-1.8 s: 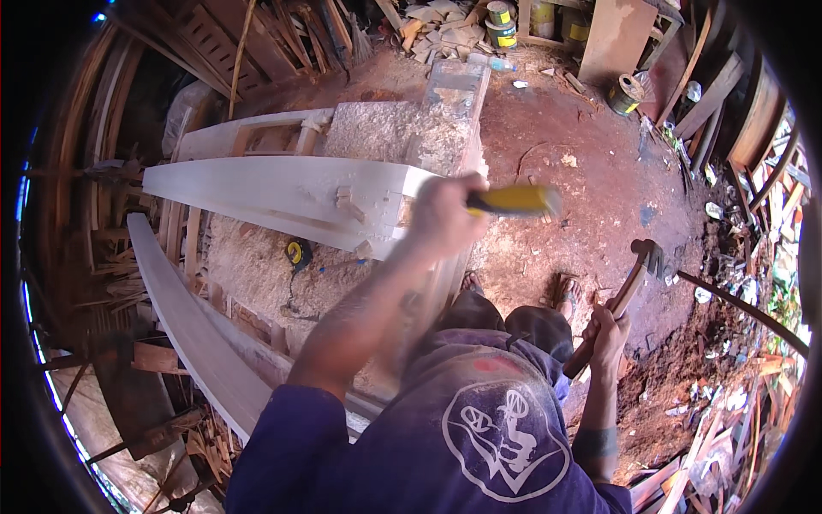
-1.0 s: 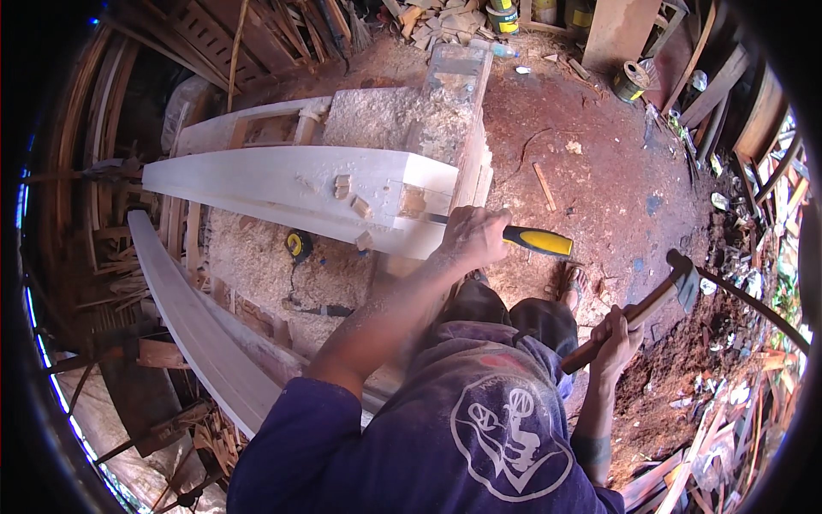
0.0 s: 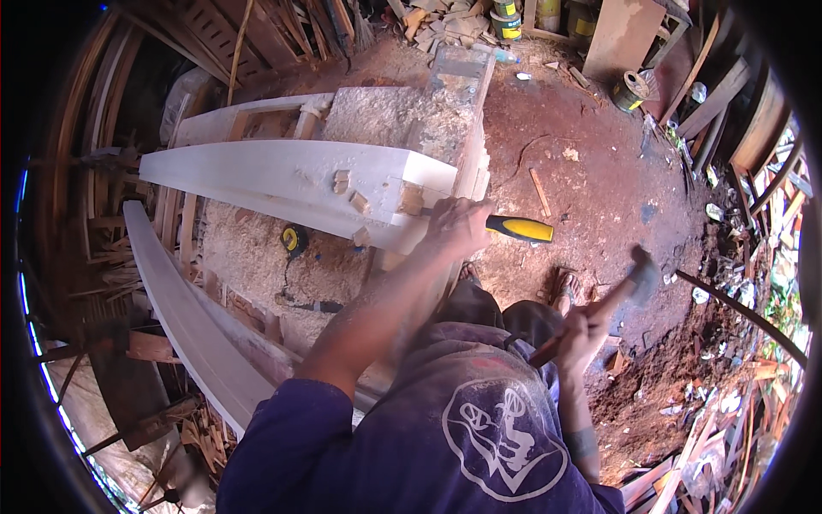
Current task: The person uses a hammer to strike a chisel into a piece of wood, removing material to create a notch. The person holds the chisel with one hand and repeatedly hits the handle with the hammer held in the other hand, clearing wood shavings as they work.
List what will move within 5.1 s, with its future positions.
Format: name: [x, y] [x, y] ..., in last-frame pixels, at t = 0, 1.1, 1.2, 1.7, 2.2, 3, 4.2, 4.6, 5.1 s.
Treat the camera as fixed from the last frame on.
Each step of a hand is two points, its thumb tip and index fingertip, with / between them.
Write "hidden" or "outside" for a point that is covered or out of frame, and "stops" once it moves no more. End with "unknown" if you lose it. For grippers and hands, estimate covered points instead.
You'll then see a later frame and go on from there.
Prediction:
yellow and black handled chisel: [496, 224] [337, 172] [337, 169] [504, 249] [497, 252] [492, 251] [481, 242] [426, 118] [500, 235]
claw hammer with wooden handle: [606, 305] [621, 304] [620, 304] [619, 294] [616, 302] [596, 307] [622, 314] [615, 298] [613, 303]
left hand: [478, 227]/[481, 216] [378, 161]/[367, 181] [382, 163]/[372, 178] [498, 253]/[499, 234] [482, 262]/[496, 237] [486, 256]/[486, 238] [467, 246]/[472, 230] [454, 146]/[442, 159] [490, 243]/[490, 226]
right hand: [575, 312]/[574, 315] [601, 313]/[606, 319] [602, 313]/[606, 320] [599, 304]/[603, 310] [598, 310]/[601, 318] [563, 319]/[567, 317] [574, 311]/[575, 312] [588, 312]/[592, 316] [586, 316]/[591, 318]

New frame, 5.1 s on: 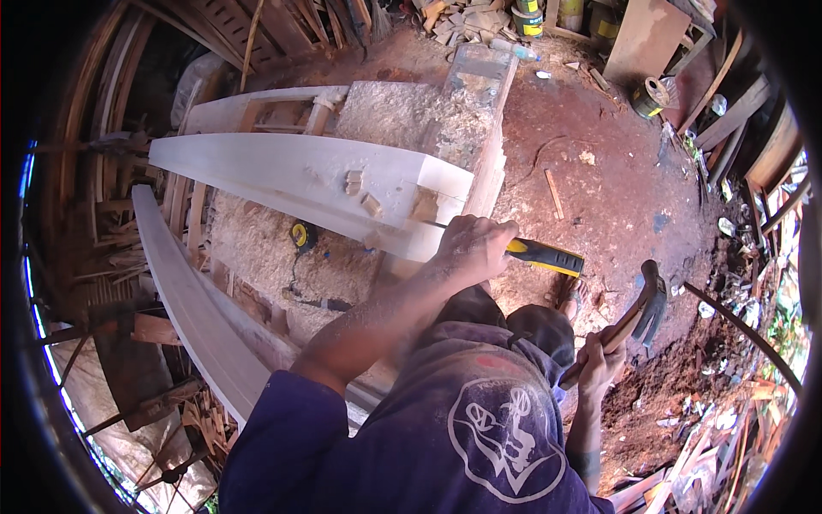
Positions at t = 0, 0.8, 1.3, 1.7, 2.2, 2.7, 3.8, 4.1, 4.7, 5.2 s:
yellow and black handled chisel: [516, 248] [508, 242] [505, 243] [501, 243] [496, 248] [497, 244] [409, 134] [471, 183] [511, 245] [511, 245]
claw hammer with wooden handle: [622, 325] [628, 328] [625, 328] [637, 338] [648, 360] [601, 323] [618, 302] [619, 294] [639, 315] [637, 320]
left hand: [506, 255]/[507, 238] [499, 250]/[498, 234] [498, 251]/[498, 235] [492, 250]/[498, 233] [487, 255]/[496, 236] [486, 249]/[491, 230] [450, 143]/[424, 165] [485, 200]/[473, 205] [496, 249]/[499, 235] [493, 249]/[495, 241]
right hand: [594, 336]/[599, 337] [598, 336]/[602, 340] [595, 335]/[600, 337] [606, 339]/[610, 343] [600, 343]/[606, 343] [578, 328]/[577, 321] [594, 320]/[598, 330] [593, 310]/[598, 319] [611, 323]/[617, 328] [610, 325]/[616, 327]

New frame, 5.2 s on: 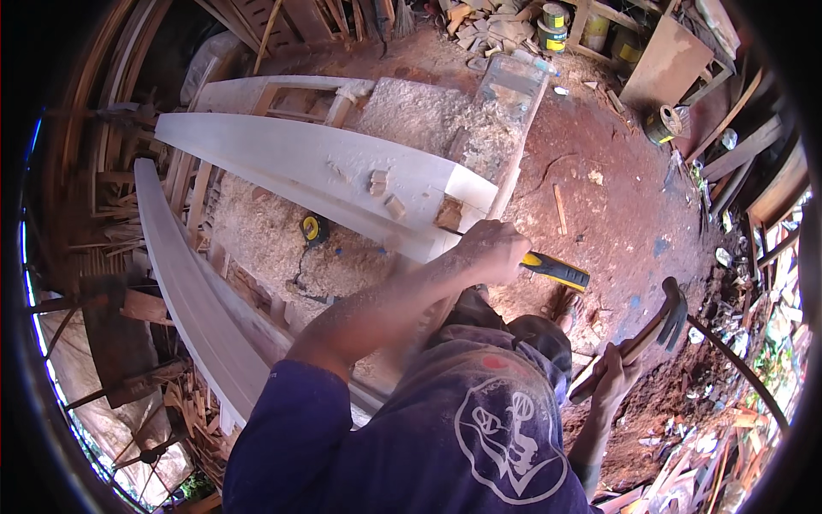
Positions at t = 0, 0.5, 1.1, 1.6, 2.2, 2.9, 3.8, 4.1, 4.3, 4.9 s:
yellow and black handled chisel: [528, 260] [529, 244] [528, 236] [521, 246] [471, 135] [412, 155] [406, 183] [375, 169] [397, 177] [398, 181]
claw hammer with wooden handle: [638, 342] [643, 342] [592, 303] [615, 310] [641, 308] [629, 299] [552, 198] [530, 132] [580, 180] [583, 159]
left hand: [510, 262]/[513, 255] [519, 255]/[517, 241] [519, 250]/[516, 238] [515, 257]/[508, 241] [500, 163]/[481, 175] [446, 164]/[439, 182] [446, 181]/[435, 195] [424, 185]/[406, 169] [433, 187]/[423, 183] [433, 180]/[426, 197]
right hand: [613, 344]/[618, 347] [613, 339]/[618, 345] [587, 324]/[589, 329] [594, 325]/[599, 329] [619, 312]/[623, 322] [609, 310]/[614, 318] [589, 240]/[597, 216] [584, 240]/[575, 191] [599, 222]/[580, 172] [608, 219]/[618, 181]

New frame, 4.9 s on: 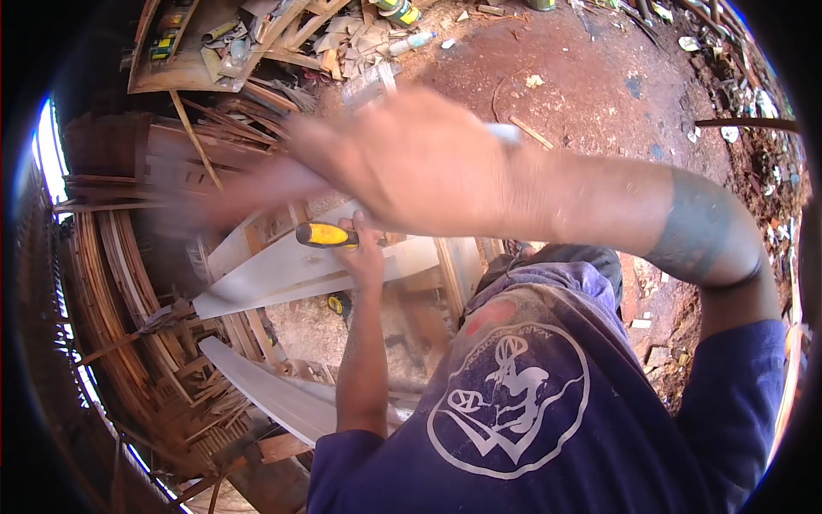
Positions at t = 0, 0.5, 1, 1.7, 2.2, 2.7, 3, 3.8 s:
yellow and black handled chisel: [337, 236] [343, 240] [342, 247] [345, 244] [349, 267] [360, 163] [348, 276] [474, 211]
claw hammer with wooden handle: [283, 182] [351, 212] [230, 179] [409, 132] [571, 163] [549, 146] [571, 168] [614, 194]
left hand: [358, 216]/[365, 230] [364, 223]/[365, 225] [366, 225]/[370, 234] [369, 225]/[366, 226] [367, 239]/[359, 247] [379, 165]/[372, 179] [370, 247]/[361, 252] [485, 212]/[471, 203]
right hand: [359, 172]/[338, 147] [380, 193]/[358, 175] [362, 175]/[320, 148] [469, 164]/[446, 137] [567, 188]/[571, 181] [542, 175]/[558, 177] [562, 195]/[575, 196] [602, 213]/[612, 216]

